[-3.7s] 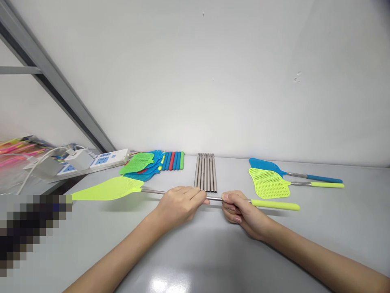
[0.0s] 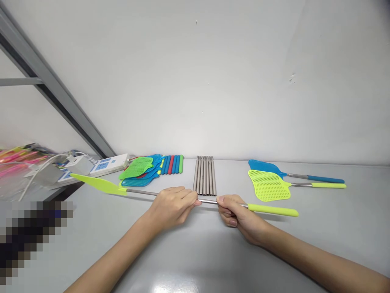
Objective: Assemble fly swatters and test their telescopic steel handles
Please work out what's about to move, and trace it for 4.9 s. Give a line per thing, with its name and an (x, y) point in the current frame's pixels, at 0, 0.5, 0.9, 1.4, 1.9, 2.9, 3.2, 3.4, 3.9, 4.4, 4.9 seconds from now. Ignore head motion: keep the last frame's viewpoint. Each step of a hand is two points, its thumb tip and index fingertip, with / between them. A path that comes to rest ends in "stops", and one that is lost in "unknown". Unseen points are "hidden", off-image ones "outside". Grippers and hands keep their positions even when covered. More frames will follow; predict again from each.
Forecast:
neon yellow telescopic fly swatter: (155, 194) (155, 196) (159, 199) (163, 205) (163, 204) (170, 208) stops
left hand: (198, 200)/(190, 205) (199, 204)/(191, 208) (201, 204)/(205, 201) (198, 206)/(212, 201) (210, 206)/(204, 208) (213, 212)/(210, 216) (213, 212)/(207, 217) stops
right hand: (217, 199)/(233, 212) (219, 199)/(232, 215) (221, 198)/(233, 215) (222, 196)/(234, 213) (220, 198)/(233, 215) (216, 203)/(224, 221) (214, 203)/(224, 222) (215, 203)/(226, 221) stops

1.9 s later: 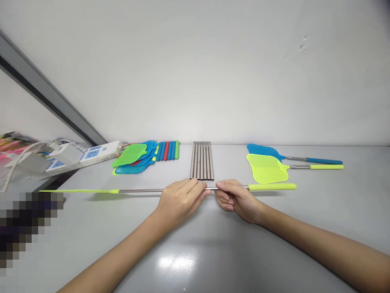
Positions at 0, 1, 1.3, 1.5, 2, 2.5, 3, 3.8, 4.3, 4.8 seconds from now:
neon yellow telescopic fly swatter: (157, 190) (164, 194) (164, 194) (165, 193) (165, 194) (164, 194) (164, 193) (155, 186) (150, 182) (146, 179)
left hand: (207, 191)/(201, 192) (210, 196)/(206, 200) (210, 196)/(204, 201) (210, 196)/(205, 201) (210, 197)/(204, 201) (210, 196)/(204, 200) (209, 196)/(202, 200) (205, 191)/(193, 195) (199, 188)/(186, 192) (195, 185)/(182, 189)
right hand: (217, 182)/(230, 199) (212, 188)/(221, 204) (211, 188)/(221, 205) (212, 188)/(223, 204) (212, 187)/(224, 204) (211, 186)/(222, 203) (211, 187)/(224, 202) (214, 187)/(233, 202) (215, 184)/(233, 198) (217, 183)/(235, 194)

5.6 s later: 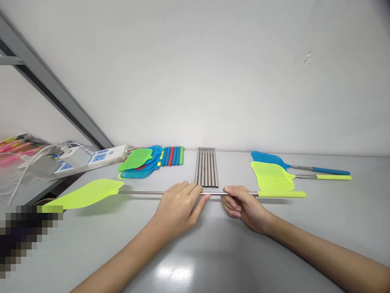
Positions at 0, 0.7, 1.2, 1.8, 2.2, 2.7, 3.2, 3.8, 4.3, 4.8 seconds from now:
left hand: (207, 196)/(199, 198) (204, 206)/(219, 198) (219, 204)/(208, 210) (215, 202)/(206, 210) (217, 203)/(206, 210) (215, 203)/(206, 209) (216, 204)/(209, 208) (215, 203)/(208, 209) stops
right hand: (224, 188)/(238, 206) (222, 190)/(231, 213) (220, 198)/(233, 220) (219, 196)/(232, 216) stops

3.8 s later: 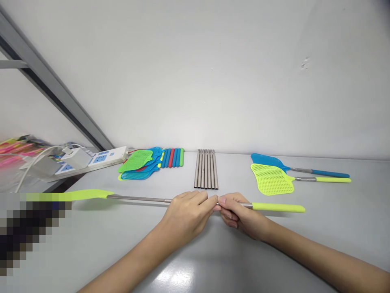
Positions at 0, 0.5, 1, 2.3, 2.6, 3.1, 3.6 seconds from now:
neon yellow telescopic fly swatter: (160, 200) (160, 200) (159, 200) (157, 197) (154, 195) stops
left hand: (215, 206)/(208, 211) (215, 206)/(208, 210) (215, 207)/(206, 213) (210, 203)/(200, 209) (209, 201)/(198, 208) stops
right hand: (219, 199)/(231, 216) (218, 199)/(231, 217) (218, 199)/(232, 216) (221, 198)/(241, 210) stops

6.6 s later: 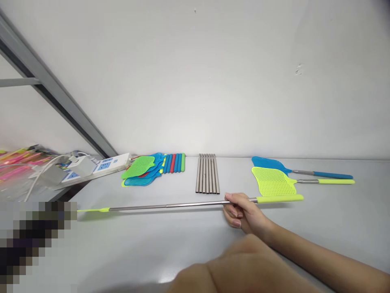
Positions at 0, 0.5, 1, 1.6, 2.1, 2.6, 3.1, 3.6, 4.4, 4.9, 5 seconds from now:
neon yellow telescopic fly swatter: (160, 207) (160, 207) (161, 208) (161, 209) (154, 210) (154, 206) (153, 201) (151, 199) (157, 203) stops

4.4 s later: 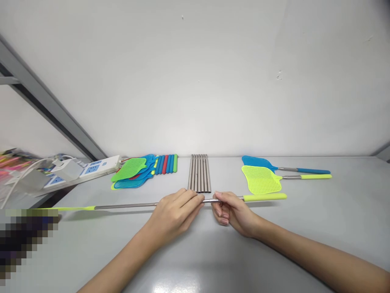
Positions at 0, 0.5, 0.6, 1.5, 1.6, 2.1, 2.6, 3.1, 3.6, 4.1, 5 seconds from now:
neon yellow telescopic fly swatter: (147, 204) (145, 205) (145, 206) (145, 213) (144, 213) (144, 212) (144, 213) (146, 212) (145, 210) (141, 205) (137, 199)
left hand: (197, 206)/(203, 200) (184, 200)/(198, 200) (185, 200)/(198, 199) (203, 212)/(204, 208) (204, 212)/(204, 208) (205, 210)/(199, 211) (204, 210)/(200, 210) (204, 211)/(199, 211) (204, 209)/(194, 214) (199, 207)/(188, 214) (192, 204)/(181, 209)
right hand: (216, 192)/(222, 214) (215, 194)/(221, 215) (215, 195)/(220, 216) (211, 204)/(219, 221) (211, 204)/(218, 223) (211, 203)/(217, 222) (211, 201)/(216, 222) (211, 201)/(216, 222) (212, 202)/(226, 213) (212, 200)/(228, 210) (215, 199)/(230, 209)

